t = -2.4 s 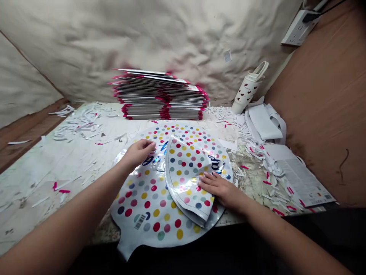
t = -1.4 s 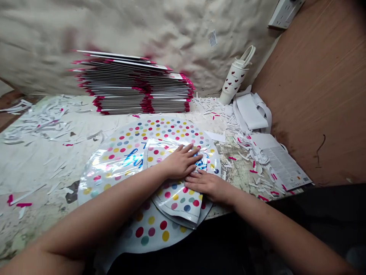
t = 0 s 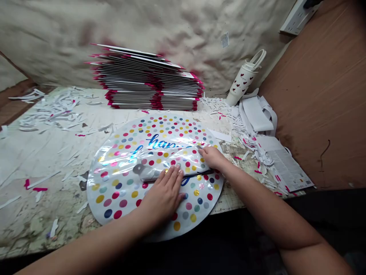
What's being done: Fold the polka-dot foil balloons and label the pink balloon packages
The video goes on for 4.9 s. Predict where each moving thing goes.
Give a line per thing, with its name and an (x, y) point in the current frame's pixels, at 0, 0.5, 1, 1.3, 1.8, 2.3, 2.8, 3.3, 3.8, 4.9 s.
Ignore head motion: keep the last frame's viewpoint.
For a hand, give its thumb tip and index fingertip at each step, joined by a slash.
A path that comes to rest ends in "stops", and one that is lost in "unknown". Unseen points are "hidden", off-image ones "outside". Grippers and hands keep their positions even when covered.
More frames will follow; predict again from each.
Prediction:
polka-dot foil birthday balloon: (170, 163) (174, 161) (188, 171) (191, 187) (195, 162) (188, 156) (185, 148) (172, 146) (153, 144) (216, 150)
pink and white balloon package: (284, 164) (284, 164) (284, 164) (284, 164) (284, 164) (284, 164) (289, 167) (281, 160) (212, 170) (182, 192)
left hand: (183, 192)/(185, 173) (184, 196)/(183, 171) (175, 185)/(184, 169) (174, 195)/(188, 186) (188, 161)/(182, 168) (183, 162)/(178, 164) (180, 158)/(179, 150) unknown
right hand: (200, 150)/(202, 155) (193, 172)/(198, 150) (206, 183)/(205, 164) (205, 195)/(194, 194) (205, 155)/(204, 150) (186, 162)/(188, 147) (302, 201)/(293, 178) (299, 186)/(288, 181) (200, 202)/(192, 199) (219, 153)/(220, 149)

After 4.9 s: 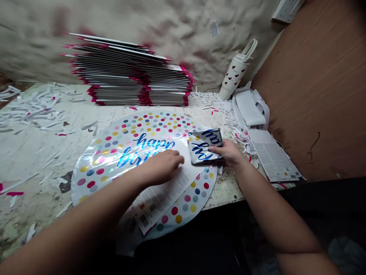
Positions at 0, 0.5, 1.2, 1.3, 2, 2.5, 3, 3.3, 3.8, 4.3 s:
polka-dot foil birthday balloon: (205, 146) (201, 149) (210, 161) (203, 161) (198, 161) hidden hidden hidden hidden hidden
pink and white balloon package: (166, 191) (167, 192) (169, 199) (165, 205) (167, 201) (166, 195) (176, 158) (178, 179) (186, 202) (190, 206)
left hand: (177, 169)/(179, 172) (183, 165)/(186, 167) (187, 174)/(187, 174) (189, 174)/(189, 174) (186, 169)/(186, 171) (183, 165)/(185, 166) (175, 165)/(169, 133) (167, 169)/(170, 164) (171, 187)/(168, 201) (176, 188)/(174, 200)
right hand: (208, 149)/(210, 144) (205, 155)/(205, 148) (209, 167)/(200, 153) (200, 159)/(200, 155) (194, 159)/(198, 153) (189, 166)/(189, 165) (192, 163)/(188, 150) (202, 142)/(198, 146) (175, 181)/(174, 185) (184, 183)/(181, 187)

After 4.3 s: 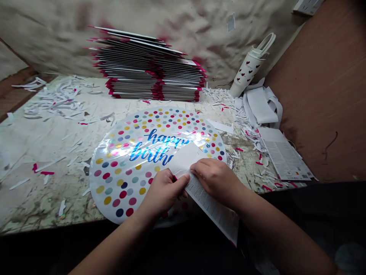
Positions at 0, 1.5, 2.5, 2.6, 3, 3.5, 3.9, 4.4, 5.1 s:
polka-dot foil birthday balloon: (156, 156) (156, 156) (156, 156) (156, 156) (156, 156) (156, 156) (156, 156) (156, 156) (162, 148)
pink and white balloon package: (206, 192) (185, 156) (185, 148) (184, 149) (182, 148) (180, 144) (184, 145) (173, 123) (153, 36)
left hand: (191, 176)/(189, 188) (176, 185)/(176, 184) (173, 166)/(176, 168) (174, 166)/(178, 168) (175, 168)/(175, 169) (173, 167)/(177, 169) (171, 158)/(176, 162) (147, 142)/(139, 112) (153, 55)/(157, 46)
right hand: (199, 172)/(195, 176) (197, 184)/(197, 186) (195, 177)/(187, 168) (195, 178)/(187, 169) (192, 179)/(183, 171) (188, 172)/(181, 170) (185, 169)/(180, 168) (200, 120)/(191, 108) (197, 186)/(186, 166)

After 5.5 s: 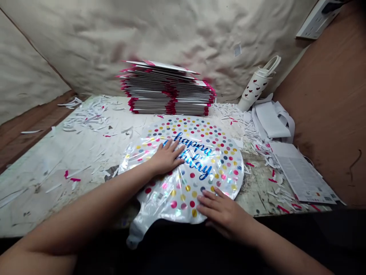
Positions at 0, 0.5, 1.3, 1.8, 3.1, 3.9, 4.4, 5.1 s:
polka-dot foil birthday balloon: (186, 164) (189, 165) (187, 166) (185, 165) (189, 148) (186, 144) (187, 141) (195, 143)
left hand: (184, 164)/(185, 150) (186, 198)/(187, 201) (150, 186)/(164, 185) (135, 192)/(158, 179) (146, 145)/(143, 146) (170, 181)/(164, 157) (190, 169)/(179, 148) unknown
right hand: (213, 220)/(198, 209) (211, 206)/(209, 203) (235, 195)/(228, 173) (224, 213)/(205, 183) (229, 147)/(231, 153) (194, 148)/(196, 137) (230, 165)/(230, 152) (150, 168)/(142, 150)

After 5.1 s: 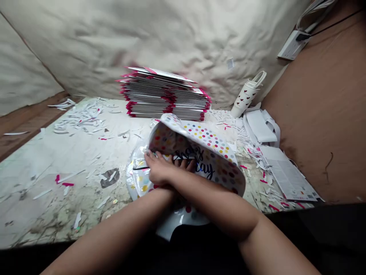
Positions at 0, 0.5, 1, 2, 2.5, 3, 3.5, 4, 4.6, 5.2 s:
polka-dot foil birthday balloon: (194, 145) (196, 156) (182, 145) (229, 110) (190, 171) (187, 173) (186, 171) (187, 169) (186, 180) (193, 176)

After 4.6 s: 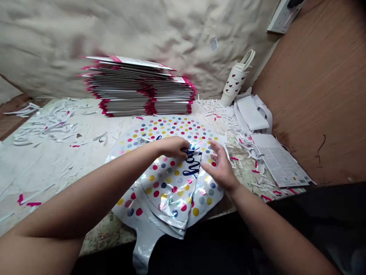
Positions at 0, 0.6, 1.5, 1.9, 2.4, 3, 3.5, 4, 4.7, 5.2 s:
polka-dot foil birthday balloon: (170, 183) (179, 177) (175, 181) (175, 173) (164, 170) (163, 169) (181, 186) (183, 204) (167, 179) (170, 160)
left hand: (189, 158)/(185, 155) (160, 140)/(158, 133) (197, 175)/(194, 154) (159, 188)/(171, 175) (177, 199)/(178, 179) (179, 206)/(177, 180) (165, 196)/(182, 184) (163, 210)/(176, 202) (160, 179)/(156, 184) (167, 169)/(164, 169)
right hand: (200, 167)/(204, 146) (198, 146)/(200, 150) (210, 189)/(198, 186) (203, 158)/(206, 166) (191, 153)/(194, 152) (196, 173)/(187, 168) (204, 186)/(207, 159) (196, 203)/(184, 202) (168, 181)/(168, 164) (220, 166)/(226, 141)

